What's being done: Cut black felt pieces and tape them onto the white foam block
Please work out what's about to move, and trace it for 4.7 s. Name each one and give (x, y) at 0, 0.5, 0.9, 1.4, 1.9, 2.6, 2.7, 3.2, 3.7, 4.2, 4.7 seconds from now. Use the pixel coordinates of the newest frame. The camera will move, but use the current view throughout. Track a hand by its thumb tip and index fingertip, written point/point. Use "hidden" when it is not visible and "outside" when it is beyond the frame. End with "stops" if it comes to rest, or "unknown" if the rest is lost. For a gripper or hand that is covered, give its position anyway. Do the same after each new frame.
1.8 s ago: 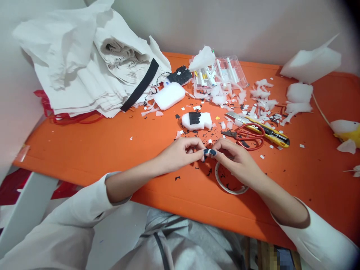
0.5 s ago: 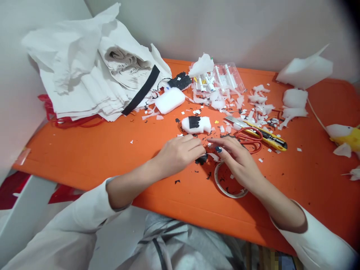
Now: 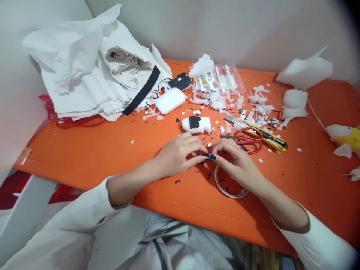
red-handled scissors: (245, 139) (245, 139) (245, 139) (245, 139) (245, 139) (252, 135) (252, 158) (234, 173) (228, 172) stops
tiny black felt piece: (208, 155) (207, 159) (206, 153) (209, 159) (206, 158) (203, 145) (202, 145) (206, 146) (206, 147) stops
left hand: (207, 159)/(206, 157) (206, 159)/(204, 160) (204, 154)/(203, 156) (208, 160)/(208, 162) (205, 158)/(202, 162) (199, 147)/(199, 149) (198, 146)/(197, 150) (206, 148)/(202, 154) (208, 149)/(201, 157) stops
right hand: (212, 156)/(213, 159) (211, 158)/(212, 160) (233, 144)/(231, 142) (213, 156)/(213, 156) (236, 142)/(233, 140) (251, 144)/(251, 143) (244, 156)/(241, 158) (223, 169)/(226, 182) (218, 170)/(220, 180) (219, 170)/(220, 180) (218, 168)/(225, 183)

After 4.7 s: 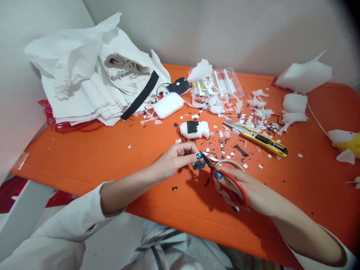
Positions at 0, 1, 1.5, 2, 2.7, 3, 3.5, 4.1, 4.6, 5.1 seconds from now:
red-handled scissors: (224, 180) (236, 181) (243, 182) (244, 144) stops
tiny black felt piece: (201, 154) (203, 152) (208, 166) (205, 155) (212, 167) (210, 172) (207, 164) (209, 168) stops
left hand: (205, 158)/(199, 163) (205, 154)/(197, 159) (210, 167)/(206, 171) (202, 157)/(206, 159) (205, 171)/(209, 169) (206, 175)/(205, 180) (208, 168)/(204, 171) (206, 171)/(202, 177) (206, 172)/(204, 178) (206, 175)/(204, 181)

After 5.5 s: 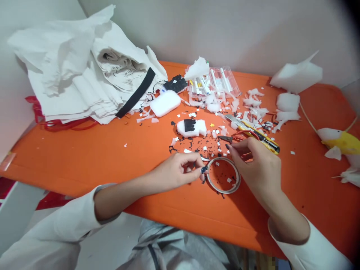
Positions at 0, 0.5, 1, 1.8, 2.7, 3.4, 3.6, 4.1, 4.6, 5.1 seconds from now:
white foam block with black felt patch: (191, 127) (191, 127) (191, 127) (191, 127) (195, 126) (210, 150) (210, 150) (210, 151) (213, 154) (187, 122)
tiny black felt piece: (206, 168) (201, 155) (201, 155) (207, 165) (221, 151) (220, 153) (220, 154) (218, 154) hidden hidden
left hand: (204, 170)/(201, 175) (205, 155)/(201, 161) (203, 155)/(193, 160) (207, 167)/(205, 172) (194, 138)/(190, 120) (204, 162)/(203, 143) (205, 162)/(205, 144) (206, 164)/(206, 146) (208, 169)/(206, 147) (184, 130)/(181, 116)
right hand: (230, 148)/(232, 150) (214, 170)/(204, 154) (211, 173)/(200, 159) (212, 167)/(211, 169) (225, 151)/(225, 155) (224, 153)/(223, 157) (223, 154)/(222, 157) (221, 155)/(225, 159) (224, 154)/(234, 146) (225, 154)/(226, 146)

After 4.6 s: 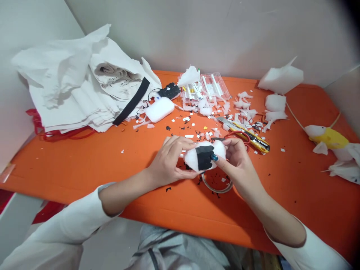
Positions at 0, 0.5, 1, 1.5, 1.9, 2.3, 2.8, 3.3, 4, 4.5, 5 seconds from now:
white foam block with black felt patch: (205, 156) (181, 127) (182, 129) stops
tiny black felt piece: hidden hidden hidden hidden (184, 140) (186, 144) (196, 162) (195, 157) (194, 149) (197, 152) (199, 156)
left hand: (201, 170)/(197, 149) (179, 135)/(175, 121) (182, 146)/(171, 156) (193, 160)/(194, 162) (180, 141)/(178, 149) (182, 144)/(178, 151) (193, 162)/(194, 164) (193, 158)/(194, 161) (192, 151)/(191, 155) (195, 154)/(197, 156) (197, 158)/(198, 161)
right hand: (214, 155)/(223, 147) (216, 156)/(217, 148) (211, 162)/(209, 163) (199, 162)/(199, 165) (201, 161)/(201, 165) (197, 161)/(198, 165) (204, 162)/(203, 165) (203, 160)/(204, 157) (210, 158)/(209, 150) (206, 160)/(210, 150) (203, 157)/(213, 152)

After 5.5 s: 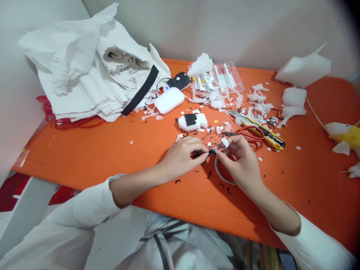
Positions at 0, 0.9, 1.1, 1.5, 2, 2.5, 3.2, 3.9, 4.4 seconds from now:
left hand: (207, 154)/(207, 158) (206, 154)/(206, 155) (205, 150)/(203, 154) (209, 153)/(205, 157) (208, 154)/(203, 158) (208, 154)/(203, 158) (208, 156)/(205, 159) (202, 151)/(203, 152) (204, 156)/(206, 160)
right hand: (215, 150)/(225, 147) (215, 153)/(222, 149) (219, 150)/(219, 150) (216, 152)/(217, 157) (214, 153)/(216, 157) (215, 153)/(217, 157) (215, 154)/(217, 159) (219, 152)/(208, 152) (216, 154)/(208, 152)

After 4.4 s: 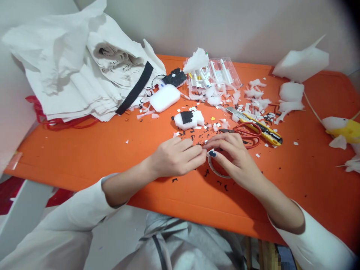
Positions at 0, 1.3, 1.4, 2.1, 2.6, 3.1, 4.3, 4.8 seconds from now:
red-handled scissors: (243, 134) (257, 125) (258, 124) (223, 168) (222, 169) (221, 167) (222, 167) (230, 167)
tiny black felt piece: (206, 151) (201, 141) (201, 141) (200, 143) (201, 144) (201, 144) (201, 145) (206, 166)
left hand: (200, 155)/(203, 158) (197, 143)/(196, 146) (197, 143)/(196, 145) (204, 144)/(194, 150) (205, 146)/(196, 153) (205, 145)/(196, 152) (205, 147)/(197, 153) (202, 164)/(204, 169)
right hand: (213, 152)/(205, 150) (263, 130)/(262, 121) (259, 128)/(260, 123) (215, 163)/(216, 179) (214, 169)/(215, 178) (215, 164)/(212, 175) (214, 163)/(216, 178) (247, 167)/(232, 183)

